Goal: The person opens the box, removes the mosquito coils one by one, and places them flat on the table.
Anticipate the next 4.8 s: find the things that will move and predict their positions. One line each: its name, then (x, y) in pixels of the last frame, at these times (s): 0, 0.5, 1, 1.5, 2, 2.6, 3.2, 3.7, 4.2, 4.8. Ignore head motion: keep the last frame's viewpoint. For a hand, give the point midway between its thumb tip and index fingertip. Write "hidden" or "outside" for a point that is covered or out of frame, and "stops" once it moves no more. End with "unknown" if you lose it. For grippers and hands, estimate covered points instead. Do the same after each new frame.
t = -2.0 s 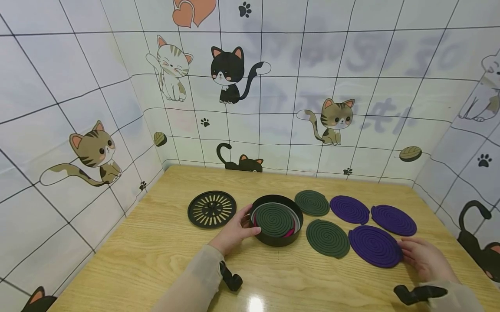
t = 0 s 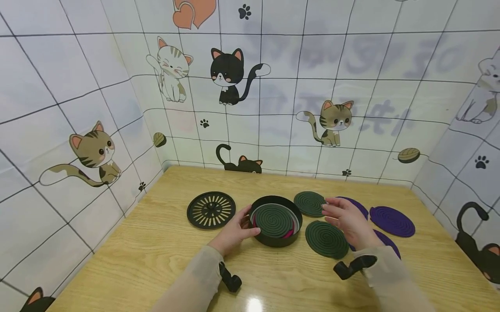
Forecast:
right hand: (328, 202) (294, 199) (284, 201) (282, 203) stops

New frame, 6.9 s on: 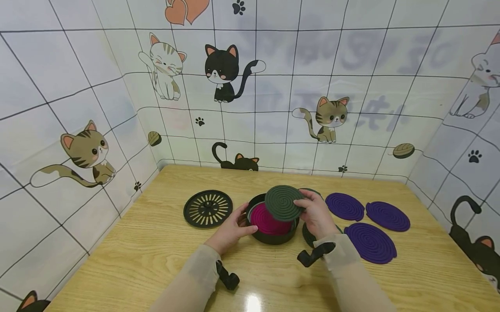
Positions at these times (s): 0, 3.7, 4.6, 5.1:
dark green mosquito coil: (284, 203) (421, 249) (422, 252) (422, 253)
right hand: (301, 195) (447, 246) (454, 256) (452, 256)

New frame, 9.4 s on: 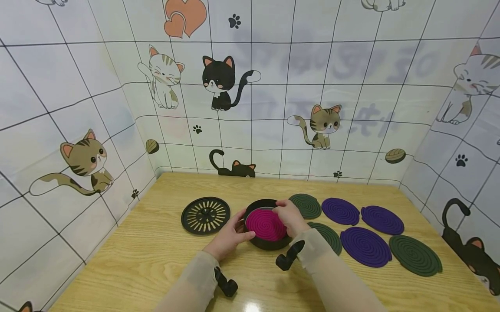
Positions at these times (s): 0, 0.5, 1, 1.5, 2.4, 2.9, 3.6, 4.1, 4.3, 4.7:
magenta mosquito coil: (266, 225) (266, 224) (265, 223) (264, 221) (265, 221) (265, 221) (273, 215) (288, 214) (296, 216) (309, 224)
right hand: (278, 206) (278, 205) (281, 203) (280, 205) (280, 208) (279, 209) (290, 204) (305, 204) (312, 206) (324, 213)

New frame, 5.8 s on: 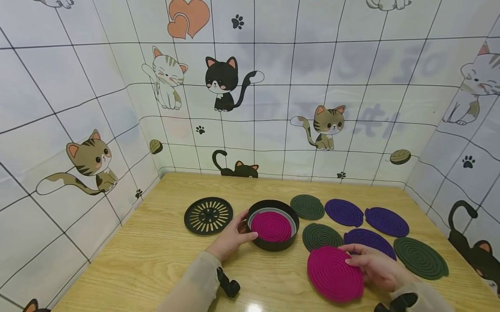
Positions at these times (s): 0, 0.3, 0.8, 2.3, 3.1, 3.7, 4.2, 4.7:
magenta mosquito coil: (335, 274) (339, 284) (343, 289) (346, 292) (338, 295) stops
right hand: (345, 257) (346, 263) (346, 271) (354, 273) (346, 255) (313, 220) (293, 208) (281, 207)

